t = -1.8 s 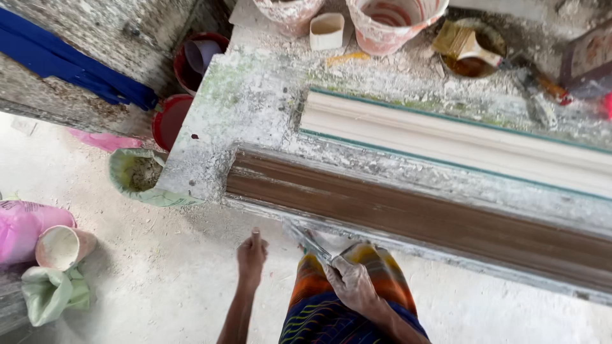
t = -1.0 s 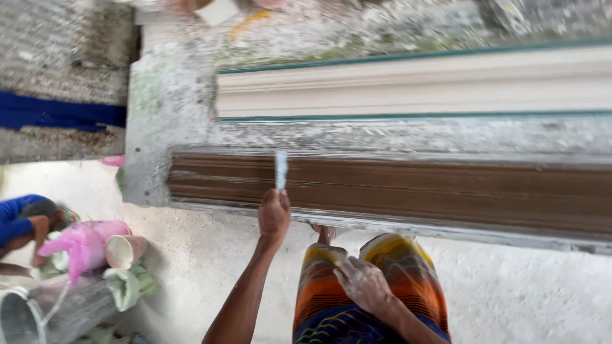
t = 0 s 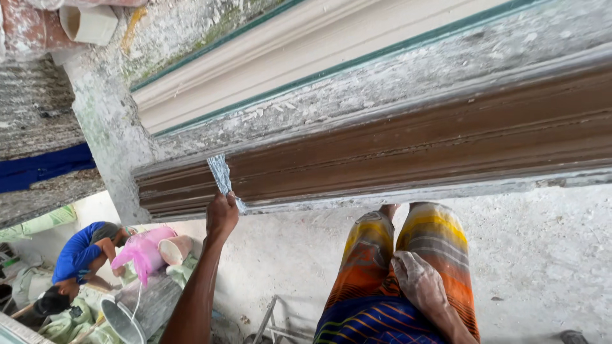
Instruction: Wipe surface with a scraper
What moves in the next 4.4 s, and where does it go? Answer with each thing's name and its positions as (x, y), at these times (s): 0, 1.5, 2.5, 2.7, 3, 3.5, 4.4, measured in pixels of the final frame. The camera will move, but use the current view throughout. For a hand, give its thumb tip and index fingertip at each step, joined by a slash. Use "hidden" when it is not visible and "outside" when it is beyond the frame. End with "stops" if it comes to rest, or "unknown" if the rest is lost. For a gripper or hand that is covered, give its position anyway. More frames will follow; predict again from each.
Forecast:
grey notched profile scraper: (225, 183) (262, 176) (366, 152) (374, 150) (377, 149) (382, 146) (370, 151)
left hand: (232, 197)/(229, 203) (276, 199)/(267, 201) (379, 181)/(371, 194) (386, 182)/(384, 193) (390, 185)/(392, 194) (396, 185)/(399, 192) (385, 183)/(382, 195)
right hand: (396, 268)/(397, 259) (507, 272)/(504, 265) (516, 265)/(509, 261) (514, 264)/(507, 261) (513, 261)/(506, 257) stops

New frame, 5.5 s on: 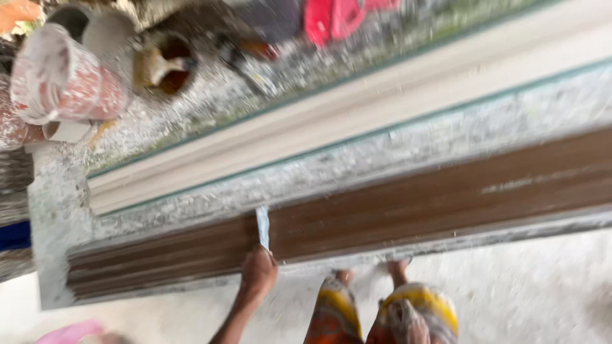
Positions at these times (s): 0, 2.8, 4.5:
grey notched profile scraper: (263, 232) (265, 241) (250, 242)
dark metal snips: hidden (483, 242) outside
left hand: (269, 259)/(266, 262) (272, 260)/(267, 271) (255, 255)/(248, 273)
right hand: (386, 309)/(391, 304) (484, 252)/(483, 241) outside

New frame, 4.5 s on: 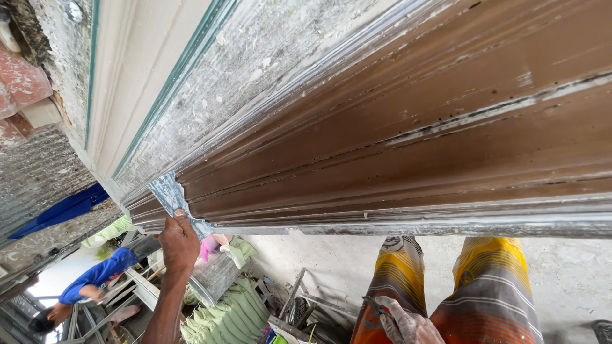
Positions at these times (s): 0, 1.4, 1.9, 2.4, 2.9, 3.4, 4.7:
grey notched profile scraper: (177, 204) outside outside outside outside outside outside
dark metal snips: (381, 310) outside outside outside hidden hidden hidden
left hand: (180, 218)/(188, 232) outside outside outside outside outside outside
right hand: (382, 323)/(378, 303) outside outside outside outside outside outside

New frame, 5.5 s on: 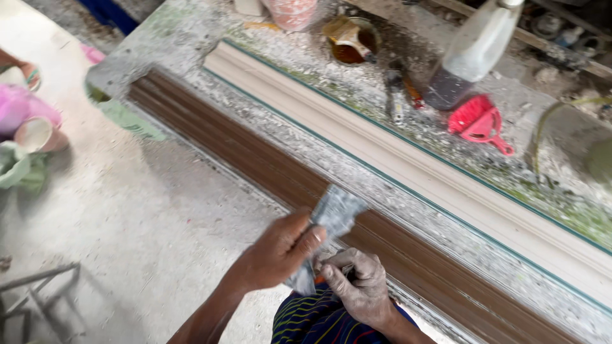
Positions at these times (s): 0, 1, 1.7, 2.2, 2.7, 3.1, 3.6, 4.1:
grey notched profile scraper: (325, 234) (291, 175) (293, 177) (289, 176) (330, 202) (446, 300) (456, 269) (446, 276)
dark metal snips: (346, 272) hidden hidden hidden hidden (459, 287) (504, 278) (462, 266)
left hand: (321, 235)/(318, 241) (291, 180)/(281, 181) (297, 179)/(285, 178) (292, 176)/(278, 179) (330, 204)/(321, 208) (453, 309)/(466, 298) (465, 231)/(467, 242) (464, 227)/(489, 235)
right hand: (325, 277)/(325, 278) (329, 314)/(326, 304) (303, 310)/(301, 305) (288, 310)/(286, 308) (355, 299)/(350, 307) (455, 274)/(453, 283) (525, 275)/(509, 258) (484, 262)/(459, 260)

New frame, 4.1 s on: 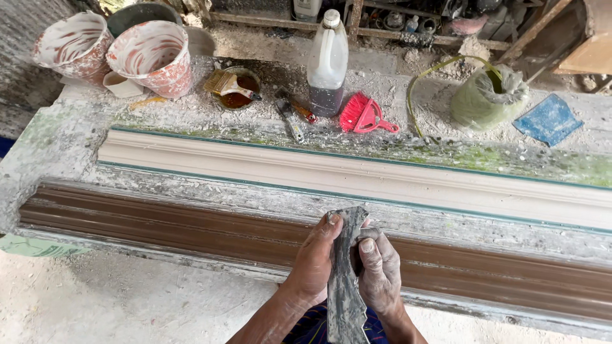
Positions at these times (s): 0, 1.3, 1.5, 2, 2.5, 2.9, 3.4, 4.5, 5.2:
grey notched profile scraper: (346, 275) (336, 284) (335, 280) (337, 284) (329, 291) (323, 284) (331, 281) (318, 290) (305, 296)
left hand: (341, 225)/(366, 221) (334, 232)/(361, 241) (333, 232)/(356, 233) (334, 235)/(354, 239) (336, 241)/(357, 250) (321, 231)/(349, 238) (325, 227)/(346, 237) (313, 241)/(343, 256) (306, 247)/(330, 254)
right hand: (368, 247)/(355, 253) (355, 268)/(338, 267) (367, 263)/(350, 263) (358, 265)/(345, 252) (348, 283)/(353, 299) (358, 273)/(340, 278) (335, 285)/(335, 271) (352, 289)/(333, 278) (325, 283)/(323, 296)

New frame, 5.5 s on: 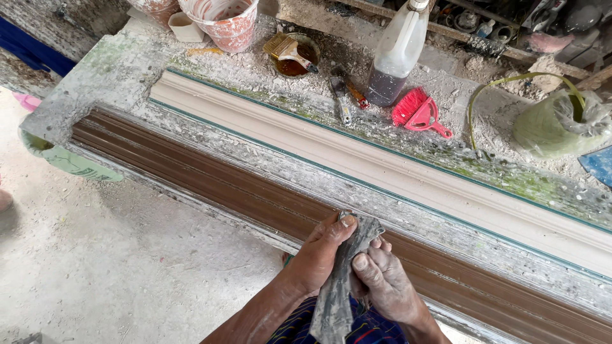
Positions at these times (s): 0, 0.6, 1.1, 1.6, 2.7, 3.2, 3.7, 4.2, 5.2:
grey notched profile scraper: (342, 274) (341, 266) (344, 269) (335, 270) (341, 280) (316, 286) (218, 268) (224, 183) (248, 191)
dark metal snips: hidden hidden hidden hidden hidden hidden (339, 293) (336, 290) outside
left hand: (356, 224)/(366, 243) (337, 208)/(359, 226) (335, 217)/(352, 227) (332, 219)/(356, 236) (350, 232)/(365, 232) (329, 239)/(333, 262) (219, 248)/(217, 250) (231, 220)/(224, 197) (243, 207)/(237, 209)
right hand: (360, 263)/(367, 291) (354, 284)/(342, 257) (342, 273)/(352, 252) (358, 264)/(350, 266) (358, 271)/(366, 294) (338, 303)/(332, 325) (315, 262)/(315, 271) (320, 258)/(318, 264) (344, 337)/outside

